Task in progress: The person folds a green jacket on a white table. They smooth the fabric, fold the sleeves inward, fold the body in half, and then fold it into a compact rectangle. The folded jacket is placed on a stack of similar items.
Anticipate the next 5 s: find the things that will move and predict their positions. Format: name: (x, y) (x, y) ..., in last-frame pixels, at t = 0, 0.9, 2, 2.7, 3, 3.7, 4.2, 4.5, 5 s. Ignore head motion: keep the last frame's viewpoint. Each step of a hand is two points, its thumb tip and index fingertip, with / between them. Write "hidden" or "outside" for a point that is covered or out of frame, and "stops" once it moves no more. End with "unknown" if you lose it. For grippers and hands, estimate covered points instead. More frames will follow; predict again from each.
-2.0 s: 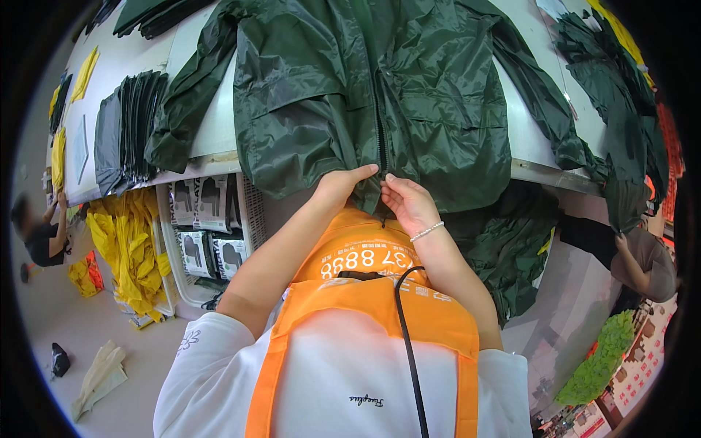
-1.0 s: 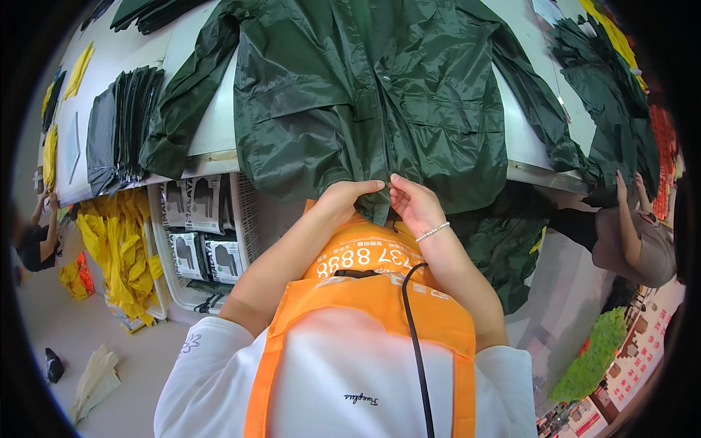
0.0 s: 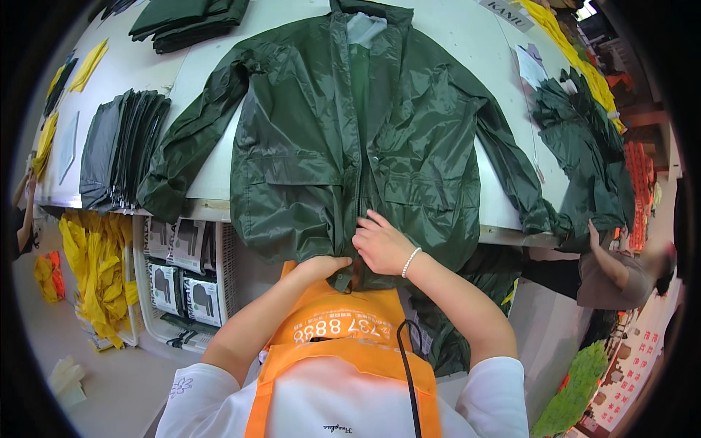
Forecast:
dark green rain jacket: (356, 148) (360, 141) (367, 122) (355, 108) (357, 108) (359, 105) (361, 94) (361, 89) (387, 90)
left hand: (349, 261)/(349, 268) (351, 293)/(344, 274) (348, 75)/(328, 78) (342, 58)/(343, 68) (343, 75)/(333, 65) (281, 80)/(275, 59) (357, 76)/(341, 79) (359, 69)/(352, 79) (347, 111)/(336, 86)
right hand: (363, 250)/(363, 246) (387, 80)/(386, 74) (361, 71)/(361, 70) (349, 65)/(352, 70) (362, 70)/(367, 66) (441, 91)/(457, 81) (365, 78)/(364, 76) (359, 77)/(362, 77) (364, 82)/(371, 77)

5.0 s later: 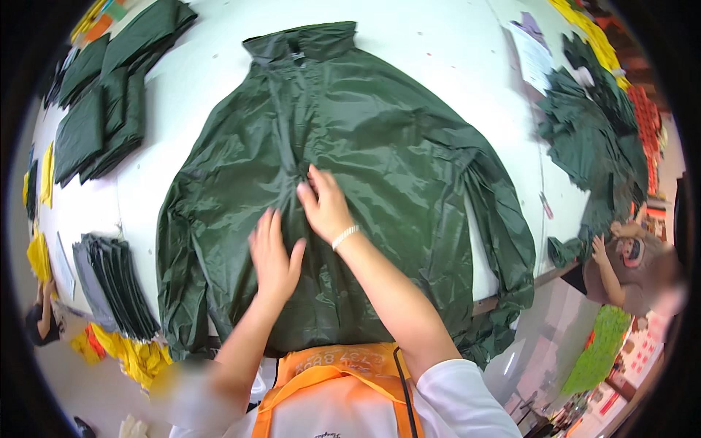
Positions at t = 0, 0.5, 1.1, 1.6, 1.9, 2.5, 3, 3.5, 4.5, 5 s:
dark green rain jacket: (340, 192) (324, 215) (318, 188) (318, 189) (316, 198) (317, 217) (319, 232) (333, 225) (353, 330) outside
left hand: (297, 244)/(274, 215) (267, 279)/(244, 254) (301, 220)/(293, 219) (314, 204)/(314, 218) (313, 220)/(308, 223) (326, 333)/(333, 333) (347, 336)/(348, 332) (332, 328)/(331, 321) (365, 330)/(367, 294) unknown
right hand: (306, 193)/(315, 175) (397, 256)/(417, 230) (323, 224)/(328, 212) (317, 221)/(321, 214) (318, 215)/(325, 212) (356, 317)/(359, 304) (353, 334)/(353, 329) (360, 335)/(354, 326) (456, 277)/(453, 264) (426, 320)/(413, 307)

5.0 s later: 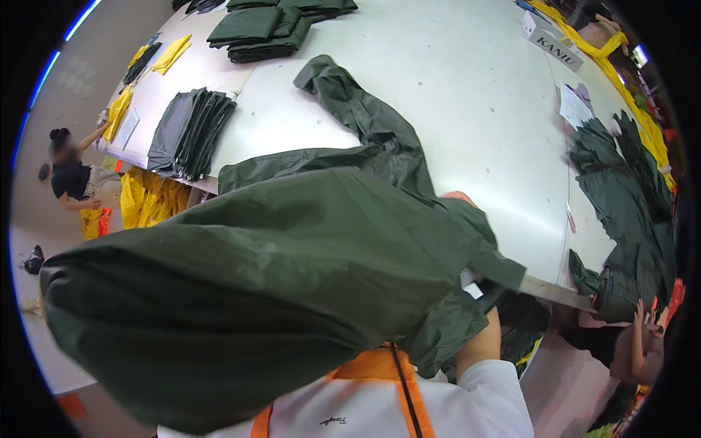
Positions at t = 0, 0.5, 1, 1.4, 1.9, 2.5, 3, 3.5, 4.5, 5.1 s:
dark green rain jacket: (318, 263) (387, 366) (393, 150) (382, 148) (379, 155) (386, 143) (387, 148) (386, 141) (389, 127) (386, 149)
left hand: (84, 291)/(64, 222) (219, 326)/(227, 305) (304, 208)/(271, 178) (267, 155)/(257, 153) (310, 73)/(301, 81) (330, 63)/(325, 68) (330, 77)/(322, 76) (307, 55)/(300, 55) (317, 115)/(316, 95) (286, 228)/(279, 239)
right hand: (460, 210)/(452, 191) (644, 280)/(656, 247) (378, 100)/(374, 70) (435, 168)/(445, 142) (523, 144)/(535, 151) (556, 152)/(548, 155) (554, 155)/(546, 158) (548, 160)/(552, 169) (464, 126)/(480, 113) unknown

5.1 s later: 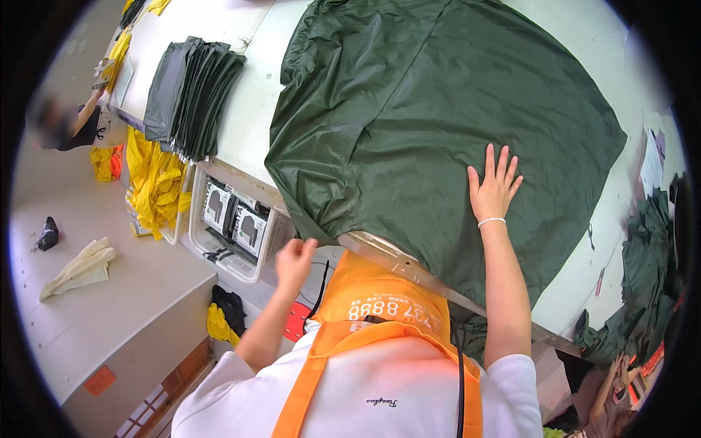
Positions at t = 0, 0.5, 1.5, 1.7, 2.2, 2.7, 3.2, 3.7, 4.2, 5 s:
dark green rain jacket: (438, 142) (434, 140) (494, 148) (496, 152) (447, 146) (449, 160) (483, 132) (452, 116) (458, 123) (465, 139)
left hand: (307, 236)/(299, 243) (262, 231)/(265, 232) (256, 71)/(247, 67) (287, 80)/(272, 61) (260, 201)/(241, 200) (265, 212)/(268, 225) (201, 46)/(253, 46) (279, 139)/(287, 122) (282, 131)/(280, 145) (295, 137)/(288, 156)

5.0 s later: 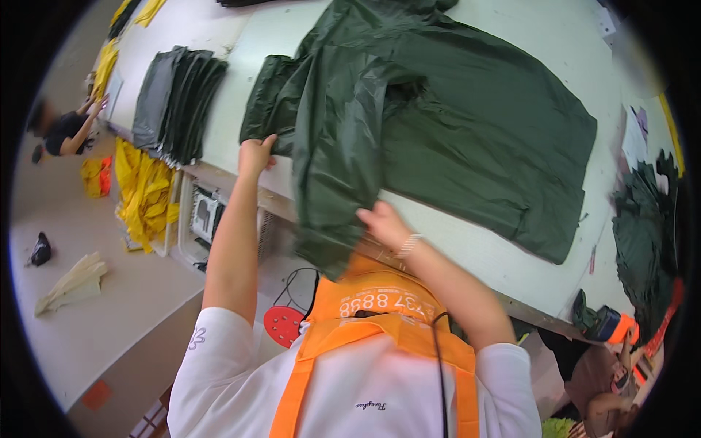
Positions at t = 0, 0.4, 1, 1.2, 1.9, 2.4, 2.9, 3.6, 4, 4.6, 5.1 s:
dark green rain jacket: (438, 126) (446, 126) (491, 132) (487, 134) (475, 118) (447, 104) (447, 115) (437, 156) (430, 154) (401, 173) (404, 172)
left hand: (276, 136)/(270, 155) (264, 143)/(261, 157) (425, 148)/(432, 112) (425, 148)/(431, 113) (426, 151)/(433, 113) (377, 43)/(364, 15) (353, 6)/(336, 2) (286, 167)/(282, 132) (284, 142)/(282, 129) (308, 190)/(315, 173) (305, 172)/(305, 165)
right hand: (356, 214)/(355, 213) (552, 183)/(563, 177) (580, 247)/(578, 238) (564, 256)/(562, 254) (584, 208)/(594, 205) (545, 116)/(550, 91) (547, 87)/(551, 77) (502, 238)/(517, 220) (525, 237)/(526, 225) (475, 4)/(487, 1) (677, 244)/(679, 230)

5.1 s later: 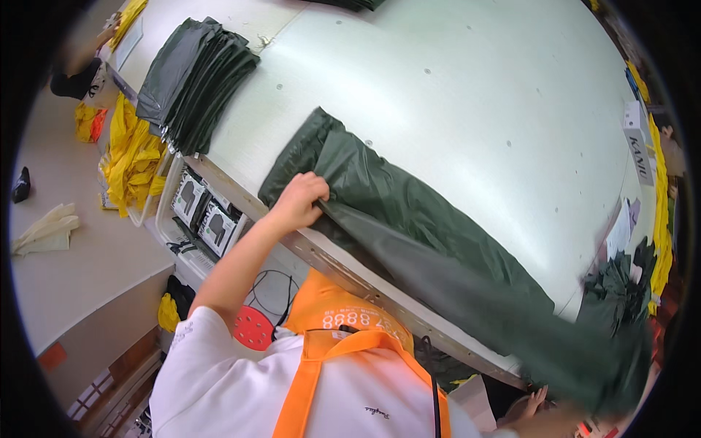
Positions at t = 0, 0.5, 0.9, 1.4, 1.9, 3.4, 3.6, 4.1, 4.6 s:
dark green rain jacket: (416, 241) (450, 270) (470, 273) (468, 265) (465, 266) (463, 262) (471, 260) (434, 232) (415, 217)
left hand: (317, 206)/(320, 200) (330, 122)/(346, 117) (413, 220)/(428, 183) (391, 198)/(404, 161) unknown
right hand: (627, 347)/(633, 336) (550, 434)/(557, 428) (551, 359)/(554, 357) (527, 304)/(519, 313) (555, 330)/(543, 319) (529, 327)/(531, 322) (509, 311)/(535, 302) (508, 256)/(523, 241) (503, 240)/(517, 226)

